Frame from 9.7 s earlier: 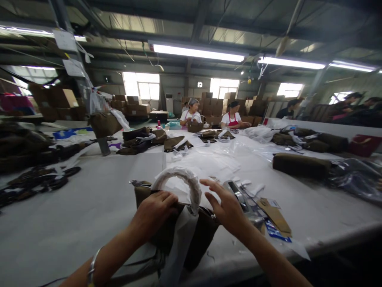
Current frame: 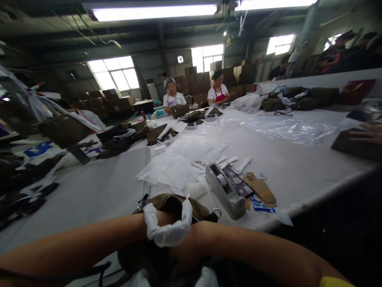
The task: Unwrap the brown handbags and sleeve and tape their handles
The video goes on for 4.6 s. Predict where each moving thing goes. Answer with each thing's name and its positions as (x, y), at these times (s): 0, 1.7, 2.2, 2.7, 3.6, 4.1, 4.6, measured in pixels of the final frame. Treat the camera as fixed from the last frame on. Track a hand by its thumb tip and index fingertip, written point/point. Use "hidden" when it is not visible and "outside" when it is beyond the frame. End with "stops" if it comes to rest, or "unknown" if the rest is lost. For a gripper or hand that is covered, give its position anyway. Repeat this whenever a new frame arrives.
brown handbag with white-wrapped handles: hidden (150, 246) (153, 244) (160, 232) (167, 220) (179, 211) (179, 211)

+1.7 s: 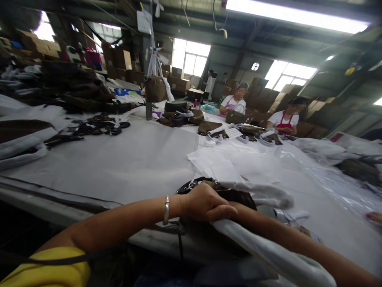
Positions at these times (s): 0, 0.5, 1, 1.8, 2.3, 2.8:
brown handbag with white-wrapped handles: (215, 227) (223, 229) (226, 223) (218, 213) (231, 213) (231, 213)
left hand: (232, 208)/(224, 216) (232, 196)/(224, 212) (233, 191)/(219, 199) (220, 176)/(226, 173) (222, 168)/(219, 161) (167, 199)/(164, 178)

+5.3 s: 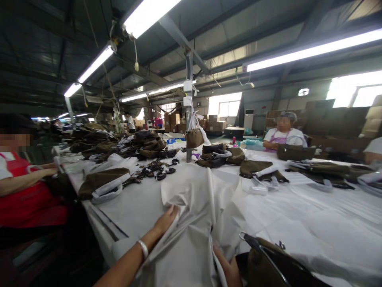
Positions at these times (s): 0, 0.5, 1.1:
large grey sheet of stuffing paper: (194, 227) (198, 233) (181, 236)
left hand: (179, 210)/(177, 207) (187, 220)/(183, 202) (162, 218)/(157, 210)
right hand: (215, 245)/(217, 245) (214, 251)/(211, 236) (204, 259)/(214, 238)

